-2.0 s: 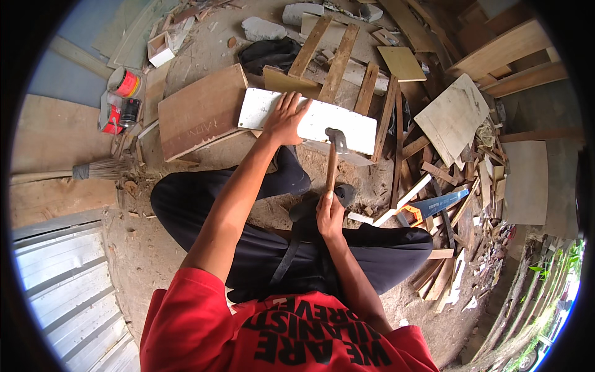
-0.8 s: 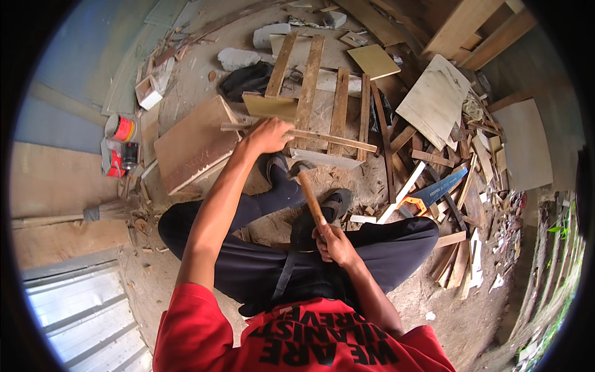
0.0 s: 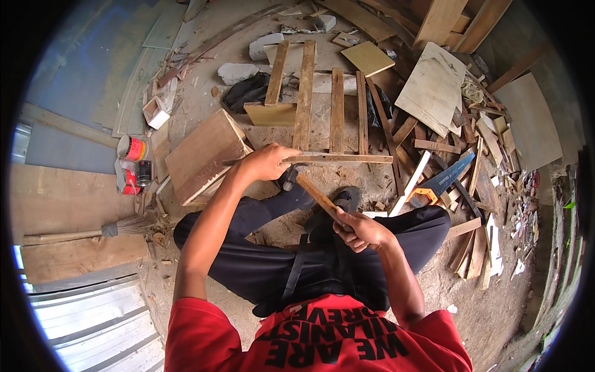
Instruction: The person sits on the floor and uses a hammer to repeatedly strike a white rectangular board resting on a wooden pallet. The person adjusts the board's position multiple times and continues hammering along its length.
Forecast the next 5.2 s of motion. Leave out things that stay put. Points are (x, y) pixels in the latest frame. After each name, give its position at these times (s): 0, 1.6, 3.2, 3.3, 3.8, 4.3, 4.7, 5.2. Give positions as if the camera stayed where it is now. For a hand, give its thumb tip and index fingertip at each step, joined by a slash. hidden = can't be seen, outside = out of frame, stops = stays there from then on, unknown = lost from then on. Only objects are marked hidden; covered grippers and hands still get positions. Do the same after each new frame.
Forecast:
white rectangular board: (309, 159) (270, 116) (286, 125) (286, 125) (286, 125) (276, 128) (288, 130) (281, 137)
claw hammer with wooden handle: (320, 198) (341, 190) (389, 191) (392, 187) (384, 181) (376, 179) (381, 179) (355, 181)
left hand: (288, 165)/(300, 153) (245, 135)/(252, 121) (367, 111)/(367, 116) (365, 101)/(362, 105) (292, 134)/(289, 129) (274, 155)/(254, 114) (286, 155)/(270, 113) (284, 160)/(269, 121)
right hand: (340, 207)/(342, 232) (348, 213)/(346, 229) (383, 204)/(373, 219) (386, 199)/(376, 214) (380, 195)/(372, 210) (370, 196)/(365, 212) (372, 199)/(369, 210) (352, 204)/(355, 216)

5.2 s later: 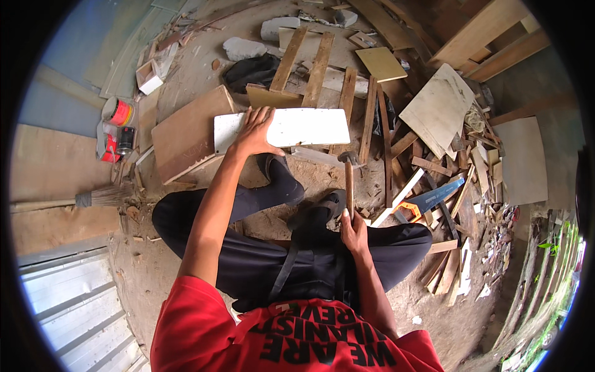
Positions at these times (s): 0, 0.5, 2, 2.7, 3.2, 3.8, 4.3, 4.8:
claw hammer with wooden handle: (350, 187) (304, 155) (309, 152) (296, 141) (310, 119) (295, 148) (314, 109) (298, 128)
left hand: (279, 151)/(271, 108) (268, 114)/(270, 108) (272, 114)/(274, 107) (271, 111)/(275, 104) (271, 112)/(275, 105) (272, 113)/(275, 106) (275, 109)/(273, 110) (276, 107)/(272, 110)
right hand: (343, 210)/(343, 221) (308, 182)/(308, 198) (306, 180)/(305, 196) (302, 159)/(302, 180) (310, 151)/(305, 172) (303, 167)/(302, 185) (316, 135)/(314, 158) (306, 140)/(309, 162)

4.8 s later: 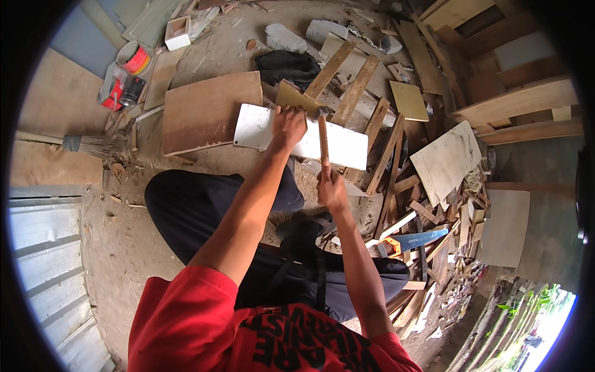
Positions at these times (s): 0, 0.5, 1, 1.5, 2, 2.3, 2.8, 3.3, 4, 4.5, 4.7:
white rectangular board: (301, 135) (302, 135) (304, 135) (306, 139) (332, 146) (369, 154) (367, 227) (369, 191) (361, 162) (391, 162) (389, 145)
claw hammer with wooden handle: (324, 144) (338, 141) (328, 148) (344, 221) (345, 221) (345, 235) (351, 258) (349, 245) (370, 240) (369, 235) (358, 223)
left hand: (305, 112)/(300, 113) (305, 112)/(299, 113) (304, 113)/(299, 112) (301, 162)/(299, 113) (308, 166)/(317, 140) (307, 191)/(333, 168) (289, 223)/(339, 197) (299, 219)/(331, 186) (321, 190)/(317, 187) (343, 173)/(331, 164) (347, 158)/(336, 156)
right hand: (330, 159)/(324, 180) (337, 161)/(328, 181) (332, 163)/(324, 184) (331, 237)/(323, 248) (345, 244)/(328, 254) (351, 263)/(333, 273) (362, 273)/(343, 287) (357, 271)/(342, 285) (371, 267)/(361, 283) (372, 260)/(358, 275) (353, 247)/(340, 260)

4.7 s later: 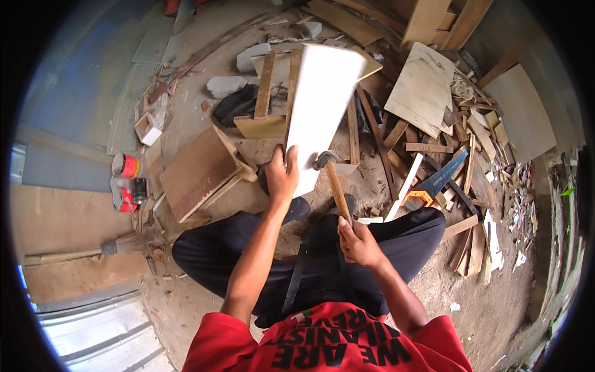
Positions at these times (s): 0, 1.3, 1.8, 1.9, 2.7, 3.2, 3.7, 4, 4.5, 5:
white rectangular board: (318, 112) (264, 149) (264, 149) (264, 149) (264, 149) (265, 148) (260, 146) (284, 136) (327, 152) (328, 131)
claw hammer with wooden handle: (337, 193) (328, 198) (340, 195) (348, 193) (389, 188) (378, 184) (343, 191) (307, 207) (308, 212) (315, 204)
left hand: (291, 146)/(288, 151) (299, 166)/(297, 161) (335, 161)/(331, 162) (347, 160)/(342, 161) (352, 107)/(350, 109) (265, 158)/(249, 133) (247, 162)/(249, 140) (257, 154)/(255, 143) (279, 174)/(277, 164) (285, 164)/(280, 162)
right hand: (345, 216)/(343, 234) (333, 223)/(338, 234) (341, 220)/(348, 227) (345, 218)/(349, 227) (378, 202)/(373, 214) (370, 201)/(368, 213) (347, 215)/(347, 228) (324, 226)/(315, 242) (333, 227)/(324, 249) (332, 226)/(325, 243)

